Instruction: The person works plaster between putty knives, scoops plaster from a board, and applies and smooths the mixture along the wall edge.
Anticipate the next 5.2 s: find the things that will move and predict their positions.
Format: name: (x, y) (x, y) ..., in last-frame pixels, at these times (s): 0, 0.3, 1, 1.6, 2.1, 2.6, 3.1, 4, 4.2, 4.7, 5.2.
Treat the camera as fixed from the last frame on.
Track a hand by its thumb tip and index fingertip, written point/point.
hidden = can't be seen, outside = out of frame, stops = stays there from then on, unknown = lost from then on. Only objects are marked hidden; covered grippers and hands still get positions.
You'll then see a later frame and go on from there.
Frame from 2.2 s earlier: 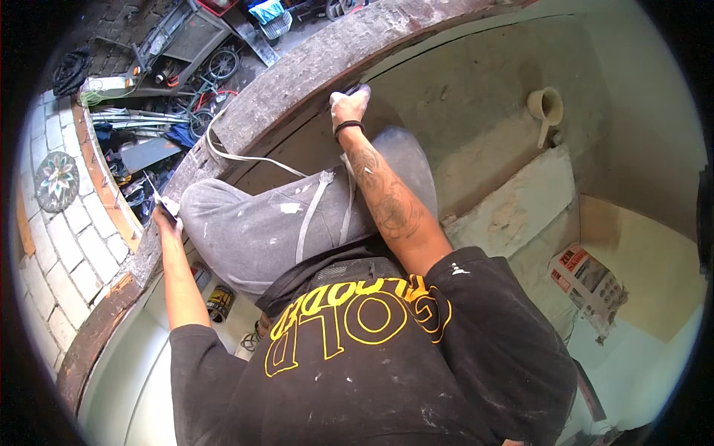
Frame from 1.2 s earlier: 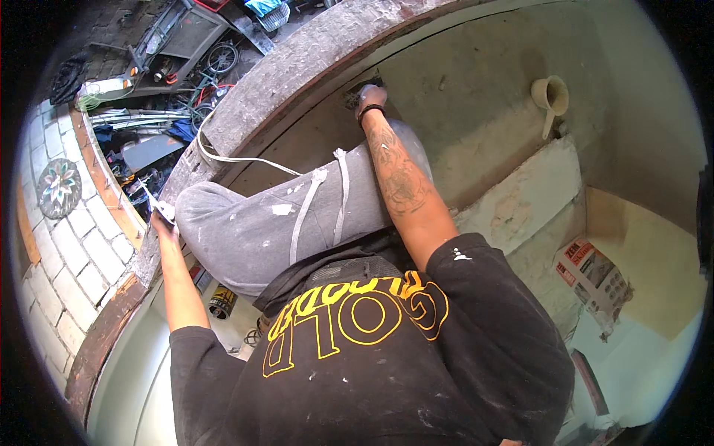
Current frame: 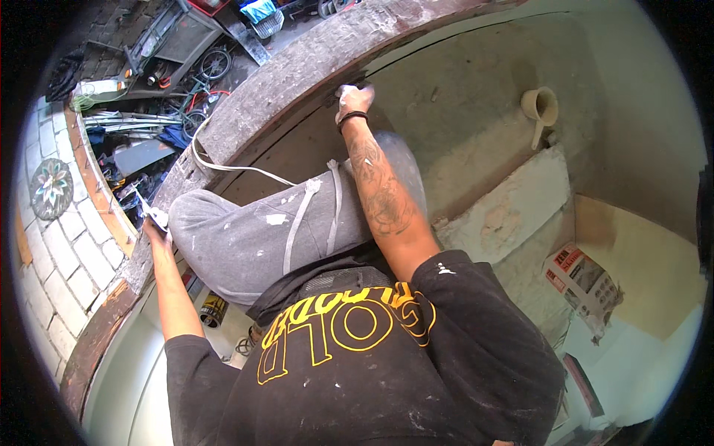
metal putty knife: (348, 88) (341, 97) (462, 186) (272, 300) (310, 168) (274, 252) (436, 128) (356, 91) (356, 83) (379, 110) (378, 93)
metal putty knife with blue grip: (146, 206) (146, 207) (131, 237) (202, 288) (207, 248) (203, 204) (166, 158) (153, 169) (155, 168) stops
left hand: (148, 209)/(152, 214) (148, 209)/(152, 214) (125, 263)/(123, 238) (195, 296)/(182, 281) (190, 253)/(185, 236) (189, 204)/(185, 189) (138, 157)/(148, 156) (142, 186)/(142, 187) stops
right hand: (345, 86)/(353, 82) (347, 96)/(357, 88) (477, 216)/(487, 185) (308, 289)/(250, 319) (347, 180)/(287, 172) (311, 244)/(257, 253) (439, 135)/(440, 117) (360, 91)/(362, 86) (352, 91)/(360, 80) (382, 100)/(387, 91) (389, 88)/(386, 85)

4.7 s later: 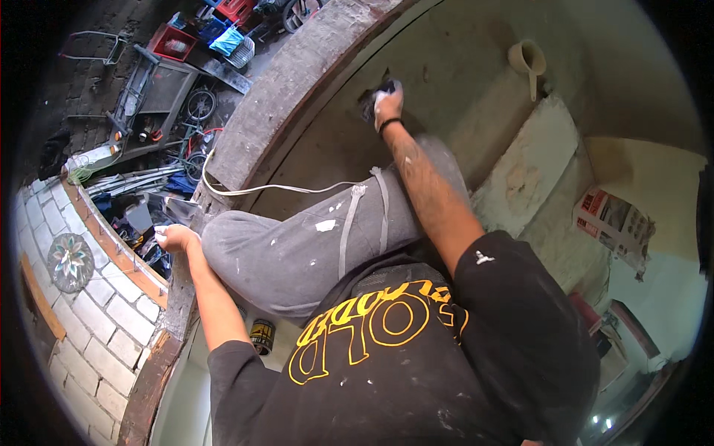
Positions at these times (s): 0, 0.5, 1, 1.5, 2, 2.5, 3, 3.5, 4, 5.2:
metal putty knife: (377, 100) (370, 85) (344, 114) (340, 108) (330, 107) (328, 105) (321, 116) (363, 102) (351, 93) (385, 128)
right hand: (377, 90)/(380, 81) (380, 77)/(376, 76) (347, 105)/(347, 100) (344, 100)/(341, 97) (327, 104)/(332, 88) (323, 106)/(336, 91) (324, 116)/(333, 103) (371, 91)/(366, 91) (358, 83)/(350, 83) (407, 140)/(402, 133)

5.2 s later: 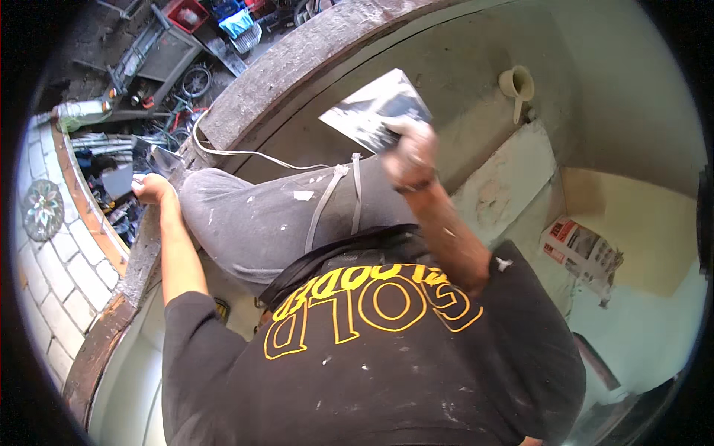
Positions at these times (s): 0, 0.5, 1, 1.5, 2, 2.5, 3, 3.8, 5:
metal putty knife: (375, 111) (524, 222) (528, 210) (533, 218) (439, 228) (420, 174) (481, 228) (482, 205) (428, 192)
metal putty knife with blue grip: (157, 162) (121, 170) (103, 202) (229, 218) (357, 203) (358, 178) (285, 150) (293, 149) (371, 176)
left hand: (141, 180)/(139, 180) (136, 174)/(131, 178) (118, 216)/(103, 202) (219, 237)/(212, 208) (351, 210)/(346, 195) (325, 183)/(328, 167) (273, 159)/(281, 143) (279, 153)/(287, 135) (369, 170)/(376, 159)
right hand: (392, 125)/(389, 118) (531, 240)/(537, 222) (529, 229)/(539, 207) (526, 235)/(533, 211) (427, 240)/(449, 226) (438, 183)/(427, 171) (483, 245)/(486, 233) (474, 222)/(478, 209) (430, 204)/(427, 190)

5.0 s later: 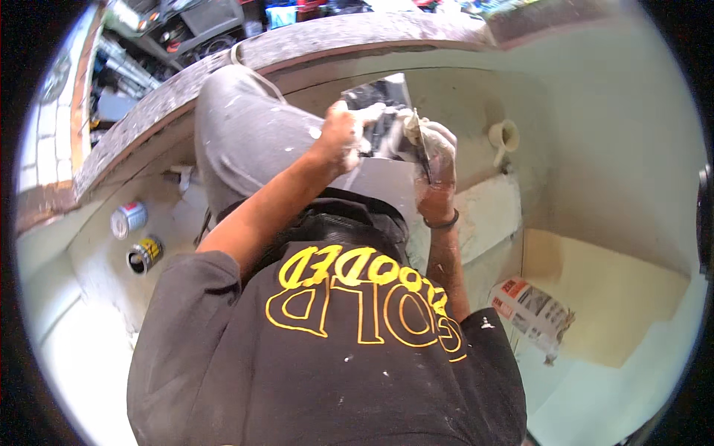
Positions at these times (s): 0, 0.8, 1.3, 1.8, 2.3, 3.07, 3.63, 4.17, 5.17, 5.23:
metal putty knife: (423, 145) (470, 116) (385, 121) (385, 100) (398, 83) (347, 110) (340, 110) (330, 123) (397, 35) (384, 40)
metal putty knife with blue grip: (380, 114) (377, 102) (352, 96) (351, 61) (357, 75) (324, 58) (310, 56) (292, 48) (330, 58) (332, 57)
left hand: (382, 108)/(390, 102) (367, 84)/(382, 79) (351, 82)/(366, 85) (352, 38)/(353, 40) (339, 57)/(349, 50) (320, 50)/(332, 41) (306, 44)/(318, 33) (284, 35)/(294, 26) (315, 35)/(326, 29) (321, 33)/(332, 29)
right hand: (419, 163)/(425, 136) (472, 140)/(475, 108) (413, 120)/(386, 101) (399, 105)/(380, 81) (408, 106)/(408, 79) (381, 124)/(347, 101) (375, 114)/(342, 103) (368, 111)/(333, 99) (429, 54)/(394, 28) (421, 52)/(380, 26)

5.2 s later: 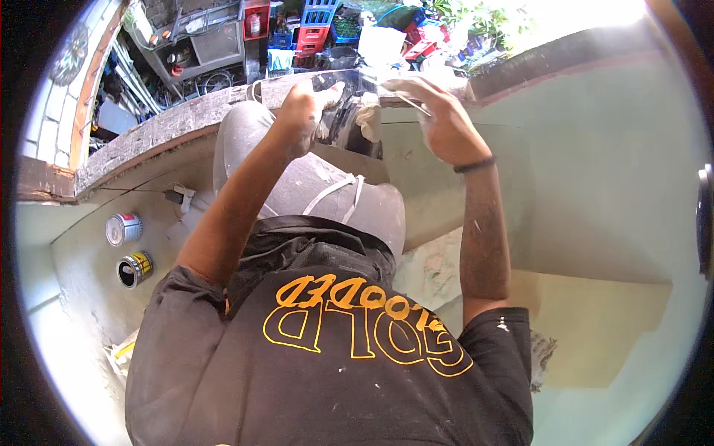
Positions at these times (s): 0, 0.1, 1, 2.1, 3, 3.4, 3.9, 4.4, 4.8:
metal putty knife: (402, 96) (392, 99) (424, 156) (367, 148) (413, 169) (418, 206) (413, 207) (413, 225) (404, 232)
metal putty knife with blue grip: (348, 109) (348, 108) (371, 84) (348, 99) (381, 101) (436, 153) (440, 170) (435, 195) (426, 206)
left hand: (340, 88)/(348, 85) (343, 87)/(351, 85) (375, 69)/(385, 72) (350, 74)/(353, 77) (364, 93)/(373, 83) (428, 146)/(435, 143) (416, 163)/(420, 165) (290, 149)/(288, 148) (272, 147)/(270, 144)
right hand: (423, 112)/(401, 90) (418, 110)/(390, 88) (433, 162)/(443, 132) (389, 160)/(367, 137) (417, 185)/(426, 152) (425, 222)/(435, 190) (425, 223)/(426, 193) (421, 237)/(423, 214) (411, 242)/(416, 223)

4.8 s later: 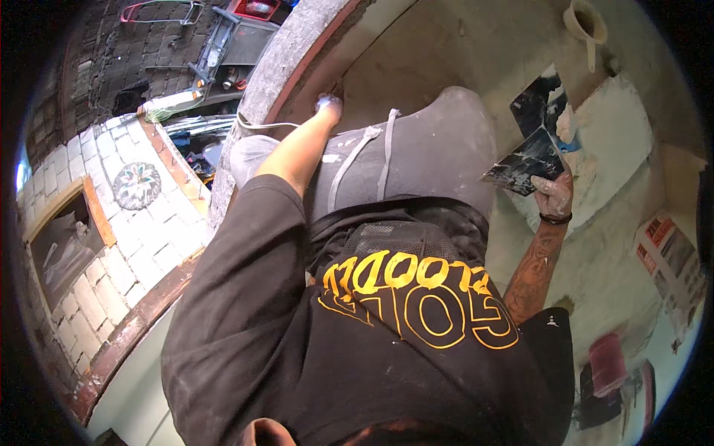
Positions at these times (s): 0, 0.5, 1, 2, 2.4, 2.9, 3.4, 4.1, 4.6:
metal putty knife: (525, 164) (526, 163) (523, 162) (531, 129) (568, 13) outside (511, 187) (510, 245) (665, 191)
metal putty knife with blue grip: (544, 109) (543, 102) (545, 101) (545, 51) hidden outside (535, 98) (622, 212) hidden
left hand: (338, 110)/(336, 107) (343, 114)/(340, 109) (347, 113)/(346, 112) (279, 69)/(266, 57) (284, 59)/(264, 47) (253, 79)/(233, 71) (316, 227)/(300, 215) (389, 191)/(392, 167) (337, 224)/(325, 207)
right hand: (540, 180)/(541, 143) (542, 179)/(541, 140) (539, 179)/(541, 138) (551, 148)/(552, 86) (583, 28)/outside outside (515, 204)/(518, 148) (508, 247)/(537, 229) unknown

